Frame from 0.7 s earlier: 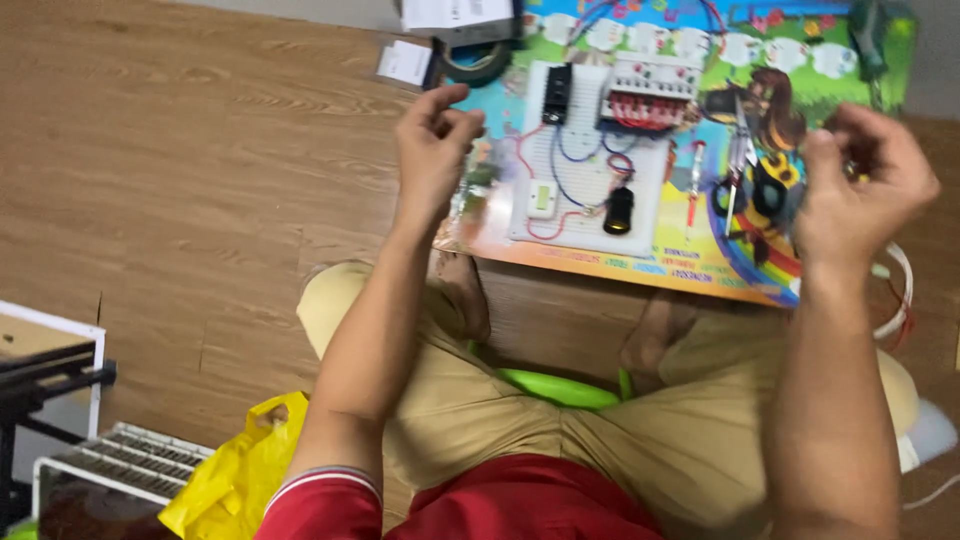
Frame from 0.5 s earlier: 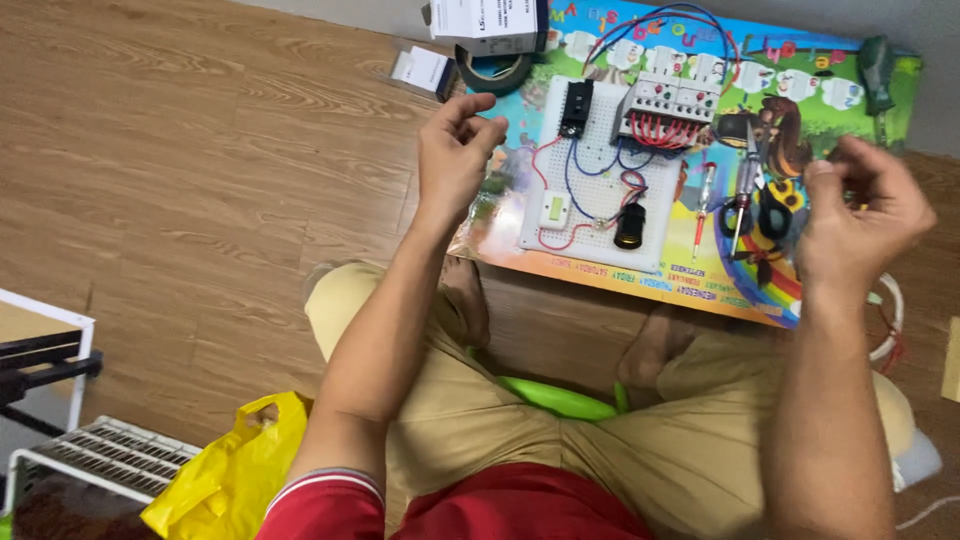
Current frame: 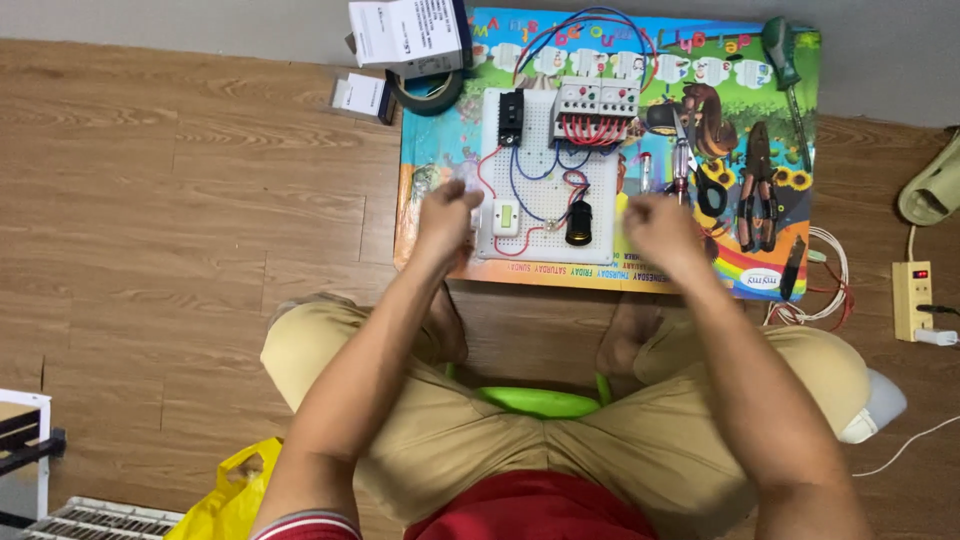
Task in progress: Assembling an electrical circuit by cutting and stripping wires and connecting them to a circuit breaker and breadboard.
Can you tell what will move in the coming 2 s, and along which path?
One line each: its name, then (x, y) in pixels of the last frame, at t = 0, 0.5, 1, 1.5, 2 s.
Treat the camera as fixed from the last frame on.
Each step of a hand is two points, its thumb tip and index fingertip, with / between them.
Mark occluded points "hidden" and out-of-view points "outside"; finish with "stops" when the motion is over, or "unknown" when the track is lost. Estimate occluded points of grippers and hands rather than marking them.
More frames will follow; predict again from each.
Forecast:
white perforated circuit board with breakers and wires: (547, 175) (554, 177) (560, 161) (565, 131) (559, 142)
left hand: (477, 189)/(460, 185) (487, 205)/(478, 200) (497, 207)/(489, 190) (488, 182)/(482, 152) (485, 195)/(483, 170)
right hand: (628, 218)/(624, 208) (605, 211)/(616, 215) (608, 212)/(620, 190) (606, 198)/(631, 171) (602, 206)/(623, 178)

